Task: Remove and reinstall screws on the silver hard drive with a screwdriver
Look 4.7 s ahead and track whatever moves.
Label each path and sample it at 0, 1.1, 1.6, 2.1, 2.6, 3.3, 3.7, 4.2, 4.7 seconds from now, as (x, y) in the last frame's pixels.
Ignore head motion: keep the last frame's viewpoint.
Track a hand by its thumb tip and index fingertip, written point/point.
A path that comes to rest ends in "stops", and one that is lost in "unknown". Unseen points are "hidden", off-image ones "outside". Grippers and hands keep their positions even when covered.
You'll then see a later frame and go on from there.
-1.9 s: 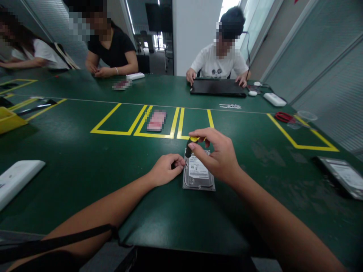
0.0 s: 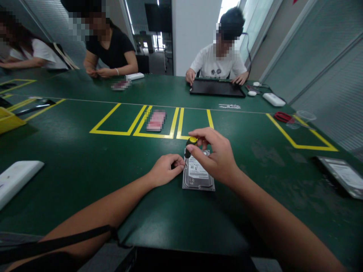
black and yellow screwdriver: (189, 149) (189, 149) (189, 150) (190, 149) (208, 141) (226, 159) (223, 158) stops
left hand: (183, 167)/(182, 168) (182, 167)/(182, 168) (182, 167)/(182, 168) (182, 167)/(182, 168) (182, 167)/(183, 167) (177, 165)/(181, 164) (192, 183)/(197, 170) (196, 196)/(206, 176) (195, 193)/(204, 176)
right hand: (190, 146)/(189, 137) (189, 148)/(188, 138) (187, 152)/(185, 140) (185, 152)/(187, 149) (203, 146)/(203, 138) (232, 165)/(221, 157) (231, 169)/(218, 162) stops

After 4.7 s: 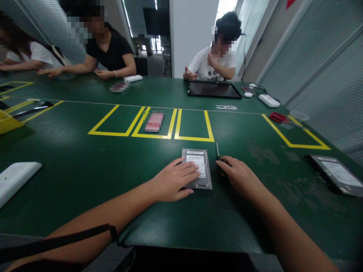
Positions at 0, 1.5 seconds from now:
right hand: (227, 169)/(216, 162) (234, 167)/(227, 158)

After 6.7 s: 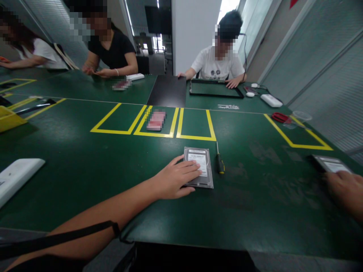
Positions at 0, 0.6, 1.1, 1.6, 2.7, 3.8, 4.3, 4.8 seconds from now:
left hand: (193, 190)/(204, 173) (194, 190)/(203, 173) (194, 190)/(203, 173) (195, 196)/(204, 174) (194, 173)/(196, 170) (194, 171)/(196, 170) (194, 170)/(194, 171) (195, 171)/(194, 172)

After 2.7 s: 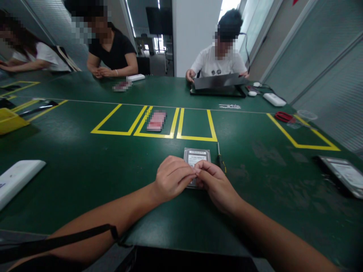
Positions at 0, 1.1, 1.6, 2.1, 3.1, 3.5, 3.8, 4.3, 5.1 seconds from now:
black and yellow screwdriver: (221, 160) (221, 160) (221, 160) (221, 160) (221, 160) (221, 160) (221, 160) (221, 160) (240, 150)
left hand: (194, 175)/(195, 173) (194, 173)/(195, 173) (194, 173)/(194, 174) (195, 174)/(194, 175) (212, 168)/(211, 168) (214, 166)/(213, 166) (213, 167)/(213, 167) (212, 167)/(212, 168) (212, 174)/(210, 168)
right hand: (194, 169)/(195, 175) (195, 171)/(196, 177) (204, 166)/(204, 170) (220, 170)/(221, 163) (217, 171)/(217, 166) (218, 171)/(218, 166) (218, 172)/(217, 166) (218, 171)/(218, 166) (236, 156)/(229, 147)

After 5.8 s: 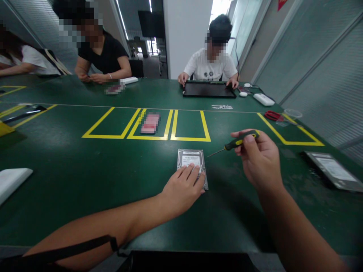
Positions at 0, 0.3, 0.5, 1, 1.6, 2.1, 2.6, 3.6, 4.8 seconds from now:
black and yellow screwdriver: (235, 143) (229, 143) (223, 148) (219, 149) (218, 149) (218, 151) (219, 152) (215, 151) (217, 153)
right hand: (246, 135)/(240, 134) (233, 134)/(231, 133) (225, 141)/(225, 138) (220, 144)/(221, 141) (217, 146)/(218, 142) (220, 152)/(226, 137) (223, 149)/(225, 140) (224, 147)/(225, 139) (222, 150)/(225, 144)

